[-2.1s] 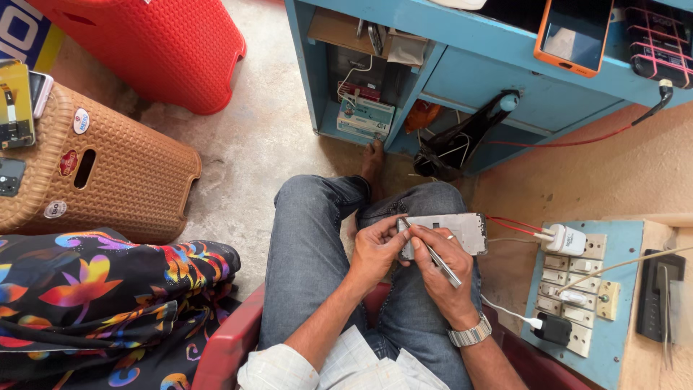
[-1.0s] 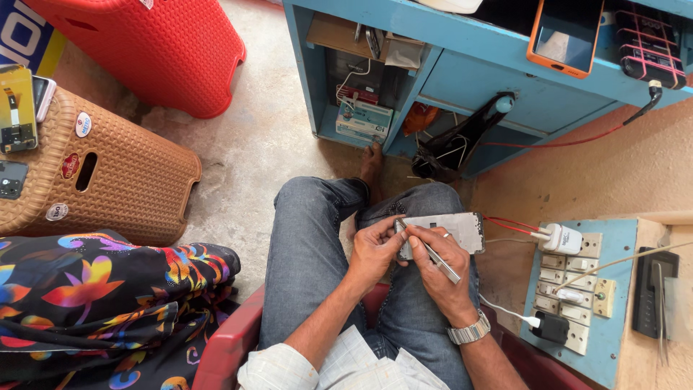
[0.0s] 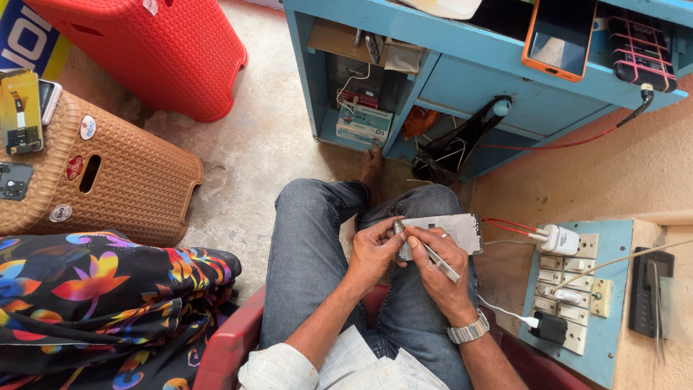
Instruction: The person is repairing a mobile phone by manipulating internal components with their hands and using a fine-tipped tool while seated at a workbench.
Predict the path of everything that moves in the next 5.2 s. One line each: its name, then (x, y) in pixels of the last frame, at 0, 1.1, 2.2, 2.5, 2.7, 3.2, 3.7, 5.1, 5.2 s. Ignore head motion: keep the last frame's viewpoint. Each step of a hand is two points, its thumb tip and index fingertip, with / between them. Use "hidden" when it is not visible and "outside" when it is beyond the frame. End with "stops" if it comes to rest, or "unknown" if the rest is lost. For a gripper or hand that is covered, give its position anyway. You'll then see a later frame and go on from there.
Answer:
silver-grey phone frame: (439, 235) (441, 233) (440, 325) (429, 285) (429, 251) (432, 247) (432, 243) stops
slim metal blade tool: (430, 252) (442, 249) (443, 337) (440, 298) (438, 263) (423, 274) (423, 271) (437, 266) (438, 266)
left hand: (405, 233)/(405, 217) (396, 219)/(389, 224) (392, 305)/(388, 305) (381, 276)/(381, 272) (401, 255)/(401, 244) (403, 248)/(403, 225) stops
right hand: (410, 241)/(409, 226) (424, 235)/(421, 223) (427, 322)/(424, 310) (426, 287)/(419, 276) (421, 250)/(419, 237) (407, 257)/(408, 243) (406, 253)/(407, 242) (421, 248)/(423, 236) (422, 250)/(423, 238)

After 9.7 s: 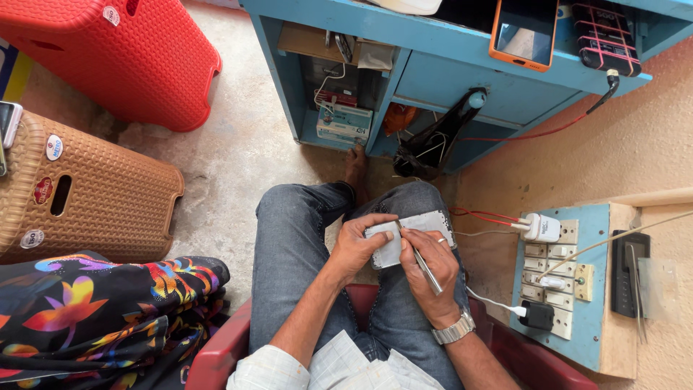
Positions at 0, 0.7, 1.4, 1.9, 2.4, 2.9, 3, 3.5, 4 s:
slim metal blade tool: (419, 259) (414, 259) (414, 259) (418, 260) (416, 261) (415, 259) (419, 257) (430, 257) (455, 251)
right hand: (403, 241)/(405, 230) (397, 245)/(397, 233) (399, 244)/(400, 234) (403, 241)/(403, 231) (400, 243)/(400, 233) (400, 244)/(400, 234) (405, 242)/(406, 230) (414, 241)/(415, 231) (440, 231)/(444, 220)

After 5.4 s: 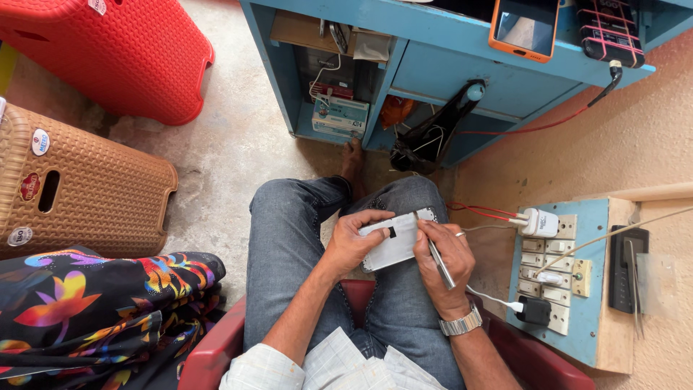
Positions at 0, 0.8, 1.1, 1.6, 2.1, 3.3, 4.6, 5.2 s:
slim metal blade tool: (434, 252) (434, 253) (433, 252) (420, 255) (420, 254) (426, 255) stops
right hand: (418, 233)/(422, 223) (416, 233)/(418, 223) (416, 234)/(419, 224) (403, 238)/(403, 227) (403, 236)/(404, 226) (409, 237)/(410, 228) stops

